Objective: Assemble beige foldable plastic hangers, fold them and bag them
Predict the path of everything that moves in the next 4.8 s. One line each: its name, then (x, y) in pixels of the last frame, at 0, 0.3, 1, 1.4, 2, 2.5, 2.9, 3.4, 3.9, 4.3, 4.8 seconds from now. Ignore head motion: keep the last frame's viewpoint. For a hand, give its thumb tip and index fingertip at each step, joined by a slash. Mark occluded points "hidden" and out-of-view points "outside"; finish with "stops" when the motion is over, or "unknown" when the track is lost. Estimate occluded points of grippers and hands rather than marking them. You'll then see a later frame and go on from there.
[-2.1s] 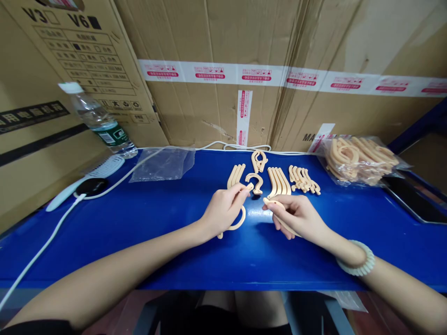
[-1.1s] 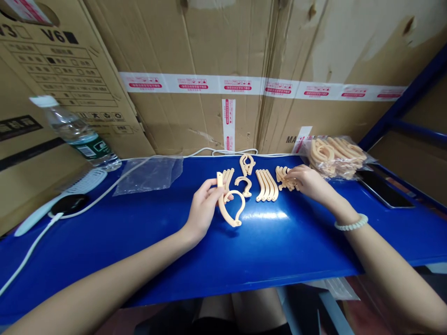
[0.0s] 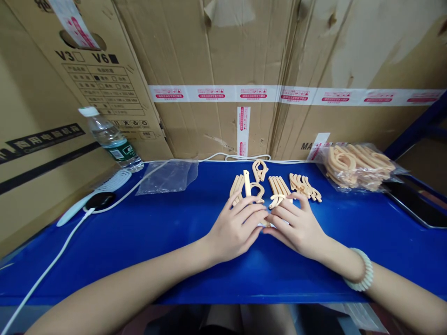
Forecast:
beige curved hanger arm: (247, 186) (227, 193) (223, 195) (220, 174) (230, 182) (227, 183) (233, 185) stops
beige hanger hook: (277, 200) (282, 202) (277, 204) (271, 210) (268, 183) (257, 190) (258, 191) (258, 191) (258, 191) (255, 189) (266, 181)
bunch of beige hanger clip ends: (305, 187) (305, 187) (305, 187) (305, 187) (305, 187) (305, 187) (304, 188) (308, 178) (318, 182) stops
bunch of beige hanger arms: (279, 186) (279, 186) (279, 186) (279, 186) (279, 186) (279, 186) (279, 186) (279, 186) (292, 185) (294, 180) (294, 180)
left hand: (259, 224)/(269, 215) (259, 221)/(260, 223) (260, 225)/(255, 231) (238, 200)/(241, 201) (232, 206)/(235, 204) (234, 205)/(234, 204) (245, 218)/(251, 197) (249, 223)/(253, 196) (251, 222)/(253, 196) (251, 223)/(253, 196) (254, 214)/(255, 190)
right hand: (265, 225)/(266, 220) (264, 227)/(266, 222) (262, 234)/(258, 227) (267, 220)/(263, 213) (262, 205)/(258, 200) (262, 198)/(252, 190) (303, 201)/(292, 186) (301, 187)/(297, 181) (279, 208)/(276, 186) (256, 212)/(248, 197) (269, 184)/(264, 179)

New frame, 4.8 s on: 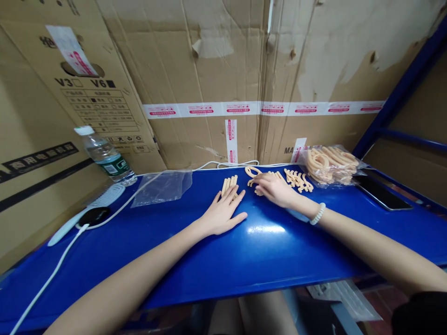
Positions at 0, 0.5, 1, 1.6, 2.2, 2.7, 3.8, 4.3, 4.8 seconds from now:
beige curved hanger arm: (249, 173) (248, 172) (253, 208) (235, 202) (241, 219) (232, 242) (229, 232) (229, 229) (231, 222)
beige hanger hook: hidden hidden (257, 194) (246, 197) hidden hidden hidden hidden (241, 215)
beige hanger clip end: hidden hidden hidden (279, 192) (278, 181) (278, 195) (304, 172) (299, 176) hidden
beige curved hanger arm: (257, 170) (252, 166) (261, 191) (260, 207) (252, 207) (242, 228) (233, 232) (249, 230) (249, 221)
beige hanger clip end: hidden hidden hidden (231, 189) (253, 203) (254, 228) (244, 217) (237, 209) (233, 206)
left hand: (245, 213)/(245, 191) (247, 219)/(254, 197) (245, 202)/(243, 185) (239, 195)/(238, 197) (249, 202)/(249, 210) (255, 216)/(251, 229) (253, 211)/(252, 224) (247, 208)/(252, 209) (239, 195)/(245, 195)
right hand: (257, 184)/(252, 181) (247, 178)/(255, 168) (267, 202)/(254, 188) (267, 198)/(265, 195) (266, 195)/(266, 193) (259, 212)/(260, 216) (286, 175)/(280, 178) (298, 177)/(297, 173) (258, 227)/(248, 225)

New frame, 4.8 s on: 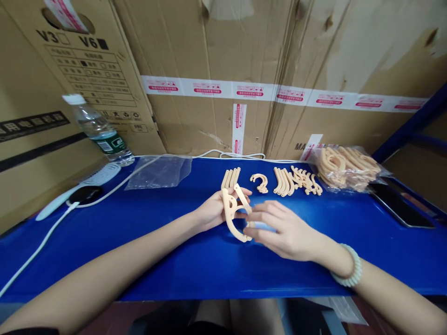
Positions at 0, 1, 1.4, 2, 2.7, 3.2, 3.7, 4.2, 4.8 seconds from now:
beige curved hanger arm: (230, 220) (231, 202) (233, 208) (235, 210) (240, 197) (244, 198) (248, 211) (242, 200) (227, 208)
beige hanger hook: (241, 214) (249, 197) (250, 201) (250, 201) (258, 225) (246, 221) (236, 234) (233, 228) (243, 209)
beige curved hanger arm: (250, 223) (284, 195) (296, 165) (274, 175) (275, 179) stops
beige hanger clip end: (233, 203) (229, 189) (230, 190) (231, 190) (249, 184) (268, 195) (265, 213) (287, 186) (306, 179)
left hand: (242, 192)/(248, 193) (239, 192)/(238, 206) (242, 194)/(240, 209) (241, 194)/(240, 207) (245, 200)/(250, 196) (242, 203)/(251, 194) (246, 214)/(245, 217) (240, 200)/(242, 207) (236, 189)/(235, 189)
right hand: (260, 231)/(248, 227) (263, 213)/(263, 221) (284, 185)/(276, 185) (273, 189)/(269, 189) (261, 217)/(251, 195) (267, 199)/(263, 200) (257, 214)/(264, 227) (284, 189)/(280, 191) (312, 181)/(298, 179)

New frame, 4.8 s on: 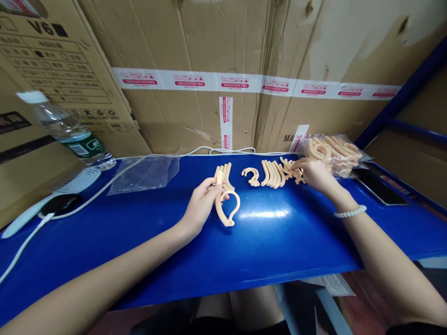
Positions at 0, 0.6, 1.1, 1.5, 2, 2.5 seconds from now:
beige curved hanger arm: (219, 203) (230, 202) (228, 180) (211, 185) (209, 174) (213, 177)
beige hanger hook: (236, 203) (245, 192) (260, 190) (262, 191) (270, 182) (258, 169)
left hand: (227, 183)/(226, 183) (232, 186)/(225, 176) (246, 214)/(248, 210) (243, 214)/(240, 217) (212, 189)/(216, 193) (213, 196)/(218, 193)
right hand: (301, 170)/(289, 170) (249, 222)/(246, 217) (249, 217)/(252, 213) (249, 221)/(249, 215) (261, 189)/(260, 186) (257, 180)/(254, 177)

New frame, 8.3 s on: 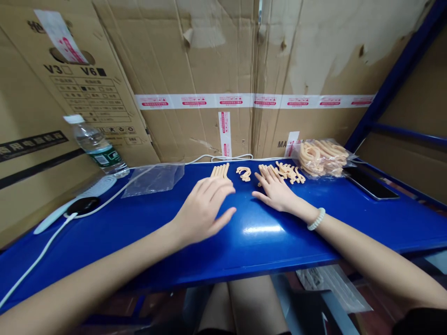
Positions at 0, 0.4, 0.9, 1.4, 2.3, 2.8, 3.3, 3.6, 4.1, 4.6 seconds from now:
beige curved hanger arm: (214, 172) (214, 172) (211, 174) (210, 174) (211, 175) (208, 174) (212, 164) (223, 165) (213, 173) (217, 174)
beige hanger hook: (245, 171) (245, 171) (246, 172) (244, 170) (241, 171) (246, 165) (248, 179) (253, 175) (254, 175) (249, 179)
left hand: (232, 206)/(234, 186) (232, 204)/(230, 183) (216, 187)/(220, 177) (215, 186)/(220, 181) (217, 186)/(221, 185) (218, 186)/(221, 186) (220, 178)/(223, 180) (234, 184)/(229, 181) (241, 190)/(232, 190) (243, 194)/(234, 198)
right hand: (253, 192)/(256, 174) (252, 191)/(252, 176) (248, 175)/(245, 171) (245, 173)/(242, 174) (243, 180)/(241, 182) (248, 167)/(249, 166) (251, 184)/(250, 182) (251, 178)/(254, 177) (246, 188)/(247, 187) (245, 193)/(248, 191)

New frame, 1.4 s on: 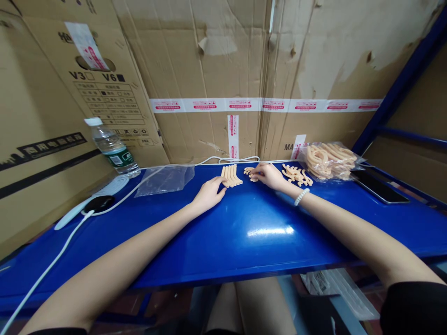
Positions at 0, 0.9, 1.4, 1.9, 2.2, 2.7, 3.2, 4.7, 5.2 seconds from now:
beige curved hanger arm: (223, 175) (223, 176) (221, 175) (229, 166) (243, 167) (233, 175) (238, 176) (237, 173) (233, 173)
beige hanger hook: (252, 172) (250, 172) (256, 167) (258, 181) (263, 177) (264, 177) (259, 181) (248, 179) (257, 179)
left hand: (224, 188)/(228, 182) (225, 187)/(229, 186) (227, 187)/(229, 187) (230, 179)/(233, 181) (244, 185)/(240, 183) (250, 191)/(242, 191) (253, 195)/(244, 199) (254, 197)/(246, 192) (254, 196)/(249, 194)
right hand: (253, 175)/(250, 176) (251, 181)/(250, 184) (258, 169)/(258, 168) (260, 186)/(258, 184) (260, 180)/(263, 179) (256, 190)/(256, 189) (256, 194)/(257, 193) (261, 182)/(256, 181) (264, 180)/(262, 183)

